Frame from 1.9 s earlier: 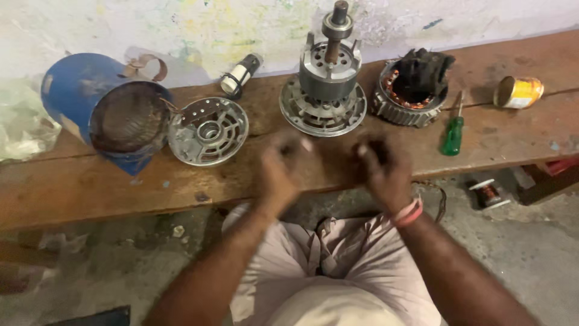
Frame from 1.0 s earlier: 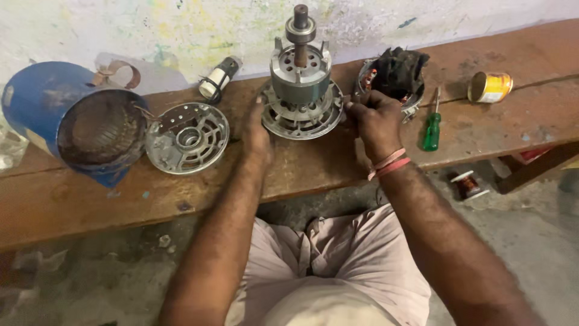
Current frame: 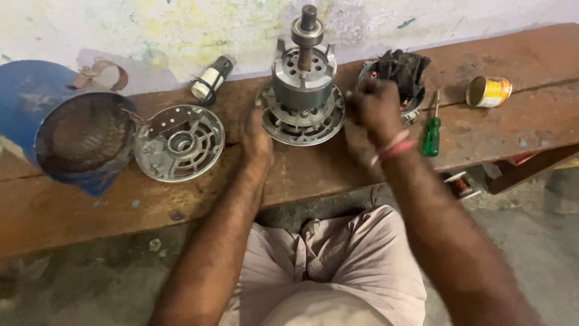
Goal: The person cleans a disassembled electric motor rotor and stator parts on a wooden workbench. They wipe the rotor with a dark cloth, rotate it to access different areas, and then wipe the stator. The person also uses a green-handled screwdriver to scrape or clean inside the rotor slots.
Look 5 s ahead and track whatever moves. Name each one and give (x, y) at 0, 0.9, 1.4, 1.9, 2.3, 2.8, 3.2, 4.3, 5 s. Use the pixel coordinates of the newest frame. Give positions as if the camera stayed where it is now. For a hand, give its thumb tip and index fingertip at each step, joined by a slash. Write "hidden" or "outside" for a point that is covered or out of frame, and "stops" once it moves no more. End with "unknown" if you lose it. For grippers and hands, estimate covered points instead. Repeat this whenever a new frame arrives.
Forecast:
dark cloth rag: (401, 72) (401, 72) (401, 72) (401, 72) (401, 72) (401, 72) (401, 72) (351, 95) (364, 101)
left hand: (258, 106)/(268, 91) (265, 105)/(272, 114) (264, 105)/(265, 95) (257, 85)/(270, 82) (257, 97)/(269, 86) (262, 95)/(271, 82) (259, 94)/(269, 83) (262, 98)/(274, 89) (240, 101)/(249, 99)
right hand: (348, 90)/(352, 99) (354, 106)/(356, 114) (355, 102)/(359, 111) (356, 115)/(358, 122) (345, 122)/(346, 131) (353, 114)/(357, 123) (352, 81)/(357, 87) (351, 101)/(348, 89) (360, 107)/(359, 91)

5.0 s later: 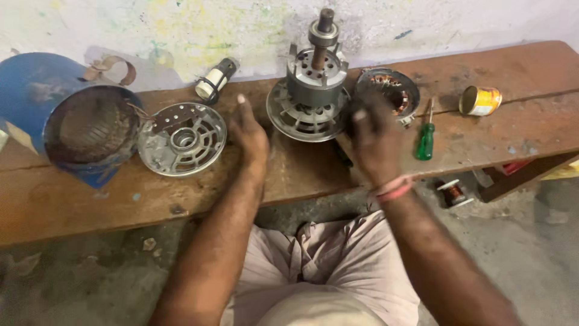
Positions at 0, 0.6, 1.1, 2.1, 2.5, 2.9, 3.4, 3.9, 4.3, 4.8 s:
motor rotor with shaft and end cover: (315, 87) (315, 87) (301, 93) (315, 90) (313, 87) (317, 90) (321, 91) (319, 93) (323, 91) (318, 86)
dark cloth rag: (366, 104) (279, 163) (344, 53) (350, 64) (446, 27) (345, 61) (343, 113) (352, 77) (338, 108) (319, 150)
left hand: (244, 103)/(252, 103) (258, 106)/(263, 106) (267, 106)/(272, 91) (348, 16)/outside (340, 22)/(316, 1) (340, 30)/(333, 25) (338, 27)/(332, 24) (340, 27)/(334, 20) (342, 30)/(334, 13) (337, 26)/outside
right hand: (361, 111)/(360, 96) (282, 182)/(275, 168) (340, 94)/(342, 63) (346, 80)/(352, 62) (437, 35)/(446, 7) (345, 62)/(332, 54) (331, 138)/(328, 130) (356, 85)/(350, 64) (338, 34)/(321, 34) (331, 142)/(324, 133)

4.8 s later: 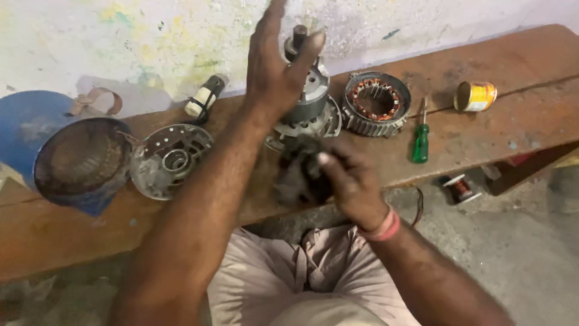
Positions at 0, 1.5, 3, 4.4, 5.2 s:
motor rotor with shaft and end cover: (305, 101) (293, 103) stops
dark cloth rag: (303, 172) (263, 92) (239, 102) (273, 124) (271, 119)
left hand: (317, 43)/outside (260, 86)/(260, 93) (227, 107)/(230, 95) (280, 143)/(277, 138) (267, 145)/(271, 127)
right hand: (322, 157)/(315, 148) (320, 30)/(308, 56) (320, 33)/(301, 61) stops

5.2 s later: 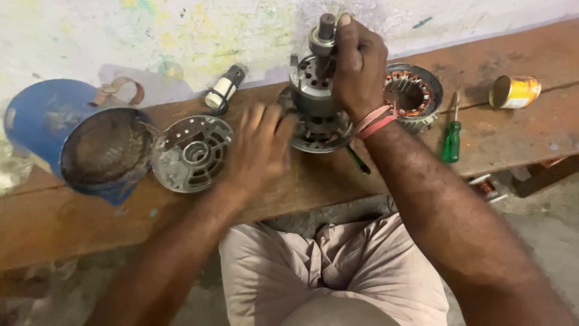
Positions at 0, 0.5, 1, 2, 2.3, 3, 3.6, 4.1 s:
dark cloth rag: (291, 110) (318, 131) (309, 124) (292, 113) (333, 132) (328, 168) (322, 204) (354, 116)
left hand: (286, 137)/(291, 118) (309, 143)/(318, 129) (314, 141)/(316, 129) (293, 142)/(293, 134) (325, 144)/(324, 132) (304, 158)/(304, 144) (323, 185)/(328, 179) (360, 42)/(333, 19)
right hand: (348, 18)/(322, 45) (351, 15)/(324, 44) (344, 19)/(322, 48) (340, 22)/(318, 50) (341, 22)/(319, 46) (346, 24)/(323, 50) (331, 222)/(338, 187) (358, 118)/(350, 99)

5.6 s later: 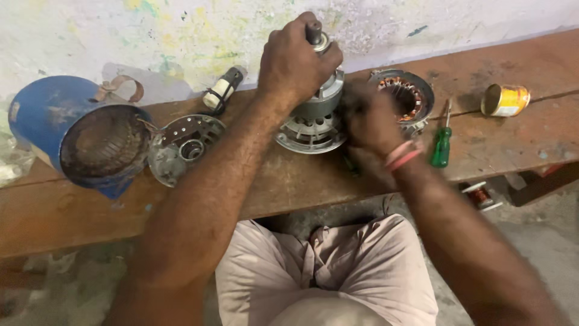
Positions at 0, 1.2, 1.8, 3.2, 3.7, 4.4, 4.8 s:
dark cloth rag: (353, 100) (366, 94) (353, 124) (357, 79) (349, 79) (361, 82) (398, 87)
left hand: (336, 48)/(317, 32) (334, 59)/(331, 45) (334, 61)/(326, 49) (336, 55)/(326, 47) (334, 56)/(322, 44) (339, 52)/(324, 40) (333, 54)/(321, 38)
right hand: (357, 106)/(346, 94) (359, 91)/(367, 70) (370, 117)/(367, 114) (341, 73)/(350, 60) (351, 64)/(356, 52) (351, 71)/(356, 71) (403, 108)/(409, 91)

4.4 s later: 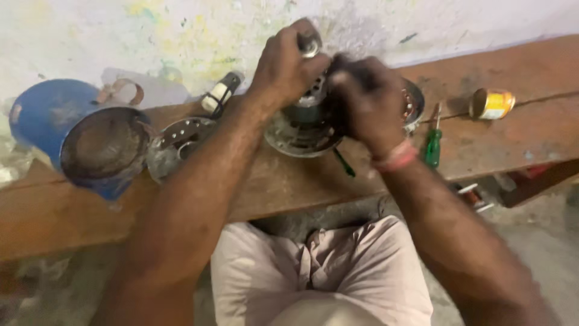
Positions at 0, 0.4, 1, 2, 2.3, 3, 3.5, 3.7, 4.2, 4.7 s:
dark cloth rag: (346, 86) (379, 90) (379, 90) (379, 90) (379, 90) (379, 90) (379, 90) (379, 90) hidden hidden
thin dark green scraping tool: (344, 162) (344, 162) hidden (331, 93) (334, 95) (334, 89) (335, 105) (333, 102) (330, 93) (332, 86)
left hand: (328, 60)/(314, 48) (322, 61)/(310, 47) (334, 55)/(309, 43) (323, 66)/(309, 39) (324, 66)/(310, 39) (325, 67)/(307, 38) (326, 65)/(312, 38) (325, 69)/(315, 50) (325, 67)/(316, 42) (325, 68)/(318, 48)
right hand: (339, 78)/(345, 77) (391, 112)/(396, 96) (368, 97)/(364, 89) (340, 102)/(328, 89) (341, 107)/(325, 94) (337, 105)/(326, 94) (350, 120)/(328, 112) (354, 124)/(344, 114) (338, 102)/(323, 90) (335, 98)/(326, 93)

